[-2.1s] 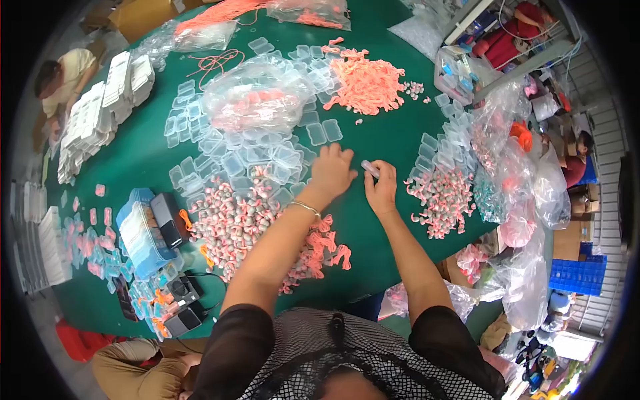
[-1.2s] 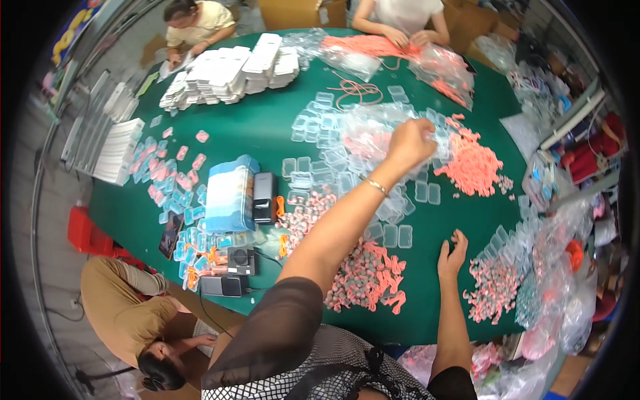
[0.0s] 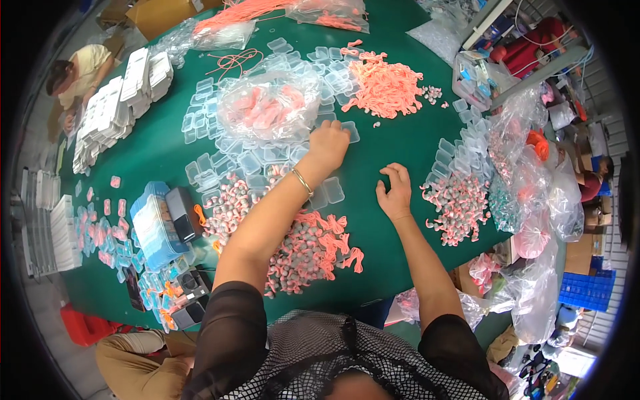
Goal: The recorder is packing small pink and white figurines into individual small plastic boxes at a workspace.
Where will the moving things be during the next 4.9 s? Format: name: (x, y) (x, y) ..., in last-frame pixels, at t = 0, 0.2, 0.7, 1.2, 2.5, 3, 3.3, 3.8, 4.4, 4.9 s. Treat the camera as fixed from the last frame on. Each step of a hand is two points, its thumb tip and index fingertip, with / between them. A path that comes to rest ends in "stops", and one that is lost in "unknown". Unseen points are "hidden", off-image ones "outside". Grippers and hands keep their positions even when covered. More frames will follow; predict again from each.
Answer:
small clear plastic box: (346, 132) (354, 136) (384, 146) stops
coiled pink cord: hidden hidden hidden hidden hidden hidden hidden (401, 118) (391, 139) (382, 151)
small grey and pink earplug: (377, 124) (377, 124) (377, 124) hidden (366, 135) (373, 146) (377, 153) (377, 152) (377, 152) hidden
small grey and pink earplug: hidden hidden hidden hidden (396, 150) (387, 157) (381, 161) (382, 159) (383, 157) hidden
left hand: (339, 142)/(342, 138) (340, 149)/(342, 146) (385, 160)/(378, 151) (365, 130)/(364, 127) (365, 139)/(366, 136) (374, 156)/(373, 150) (372, 161)/(377, 148) stops
right hand: (382, 183)/(384, 172) (383, 182)/(385, 173) (385, 184)/(388, 172) (386, 184)/(386, 174) (396, 151)/(398, 145) (380, 160)/(383, 157) (385, 156)/(386, 153) (396, 121)/(403, 115) (398, 145)/(398, 139) (391, 150)/(394, 139)

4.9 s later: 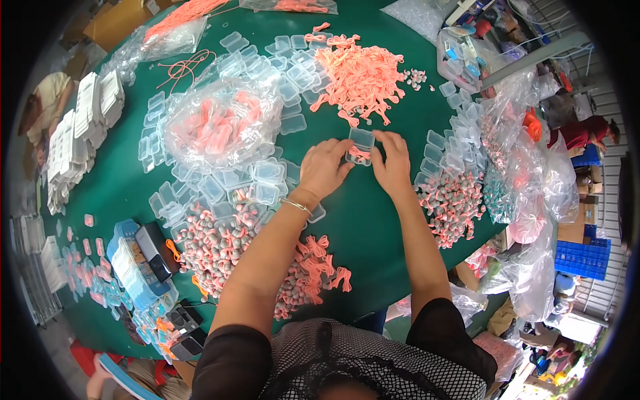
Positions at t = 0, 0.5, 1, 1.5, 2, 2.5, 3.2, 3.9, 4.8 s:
small clear plastic box: (360, 147) (358, 157) (351, 156) (341, 172) stops
small clear plastic box: hidden hidden hidden hidden (317, 88) (365, 152) (367, 150) stops
coiled pink cord: (360, 154) (358, 158) (350, 164) (342, 171) stops
left hand: (350, 166)/(353, 145) (350, 165)/(353, 143) (352, 159)/(347, 152) (325, 150)/(327, 138) (327, 152)/(331, 139) (324, 149)/(327, 137) (343, 128)/(343, 118) (351, 144)/(353, 139) (356, 163)/(357, 154)
right hand: (370, 150)/(372, 137) (365, 166)/(365, 152) (356, 164)/(358, 150) (353, 133)/(350, 126) (319, 97)/(313, 92) (386, 152)/(380, 148) (372, 126)/(374, 121) (427, 94)/(427, 85) (369, 160)/(368, 154)

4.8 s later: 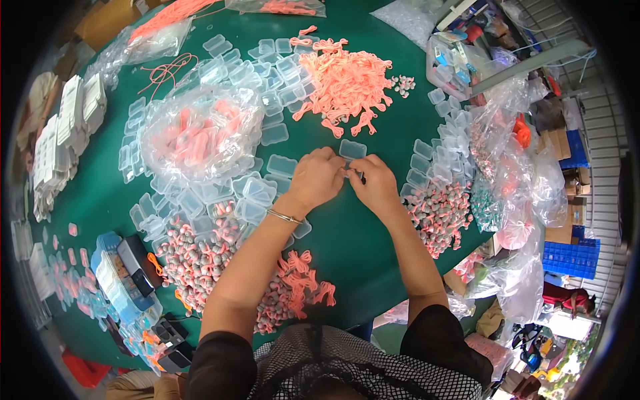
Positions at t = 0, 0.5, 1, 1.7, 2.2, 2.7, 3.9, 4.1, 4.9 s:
small clear plastic box: (351, 157) (349, 170) (351, 161) (352, 167) (349, 167) (342, 171) (338, 175) (338, 176) (331, 181)
small clear plastic box: (282, 168) (282, 168) (282, 168) (282, 168) (282, 168) hidden (294, 168) (299, 159) (306, 149)
coiled pink cord: (332, 127) (333, 126) (355, 163) (351, 169) (346, 168) (341, 168) (336, 168) (335, 168) (330, 170)
left hand: (340, 174)/(341, 165) (340, 177)/(343, 156) (343, 178)/(343, 159) (346, 179)/(345, 158) (343, 168)/(342, 158) (317, 161)/(322, 146) (282, 155)/(286, 139) (285, 154)/(293, 135) (302, 148)/(301, 137)
right hand: (354, 170)/(353, 165) (337, 135)/(342, 127) (362, 167)/(365, 163) (364, 167)/(365, 151) (352, 170)/(354, 160) (353, 172)/(348, 158) unknown

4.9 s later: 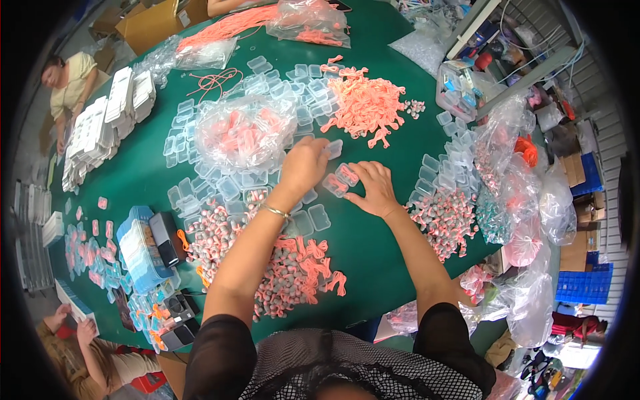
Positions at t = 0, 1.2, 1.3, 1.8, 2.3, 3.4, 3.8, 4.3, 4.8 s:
small clear plastic box: (329, 150) (365, 181) stops
left hand: (326, 153)/(326, 144) (367, 148)/(365, 139) (373, 146)/(371, 138) (346, 133)/(345, 129) (338, 129)/(340, 128) (345, 148)/(344, 141) (361, 178)/(361, 171) (363, 192)/(359, 188) (360, 198)/(361, 178)
right hand: (348, 196)/(352, 165) (383, 176)/(381, 170) (383, 177)/(380, 172) (382, 178)/(380, 172) (381, 178)/(379, 172) (418, 124)/(419, 124) (383, 179)/(381, 173) (373, 193)/(375, 189) (383, 161)/(386, 154)

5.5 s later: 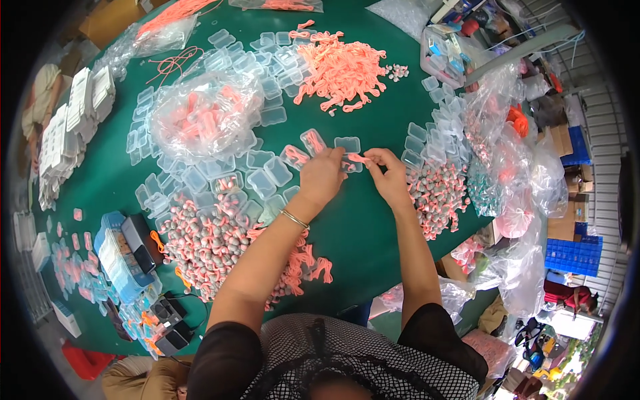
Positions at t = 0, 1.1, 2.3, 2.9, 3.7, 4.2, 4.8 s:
small clear plastic box: (348, 154) (351, 163) (298, 143) stops
small clear plastic box: (272, 110) (272, 110) hidden (278, 97) (316, 122) (344, 141) (344, 141)
coiled pink cord: (357, 158) (350, 164) (301, 144) stops
left hand: (343, 176)/(342, 152) (344, 171)/(345, 151) (284, 118)/(285, 109) (293, 121)/(287, 100) (352, 144)/(360, 137) (333, 116)/(328, 112) (326, 118)/(325, 116)
right hand: (368, 160)/(367, 153) (357, 174)/(357, 158) (357, 166)/(354, 160) (358, 168)/(353, 164) (360, 169)/(356, 158) (365, 166)/(362, 157) (395, 99)/(394, 93)

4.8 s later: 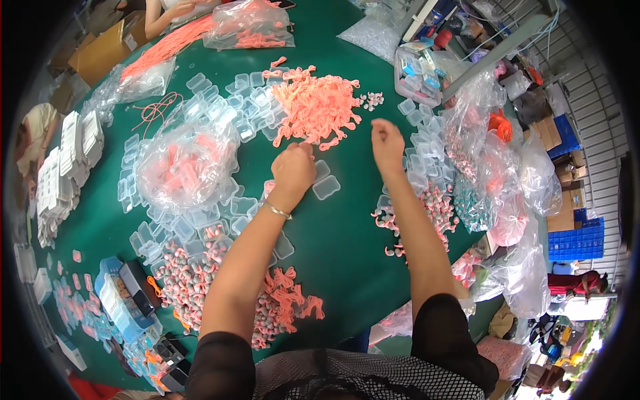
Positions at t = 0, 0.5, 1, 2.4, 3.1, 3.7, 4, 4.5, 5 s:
coiled pink cord: hidden hidden (333, 144) (333, 144) (333, 144) (341, 172) (334, 186) (336, 190) (339, 191)
left hand: (308, 157)/(306, 155) (317, 180)/(314, 174) (327, 193)/(322, 191) (332, 199)/(323, 178) (331, 198)/(322, 179) (332, 201)/(326, 183) stops
right hand: (375, 129)/(374, 123) (376, 114)/(378, 114) (341, 188)/(340, 185) (342, 183)/(339, 185) (342, 166)/(341, 163) (348, 173)/(349, 169) (343, 186)/(341, 181) (343, 188)/(340, 184) (341, 174)/(336, 163)

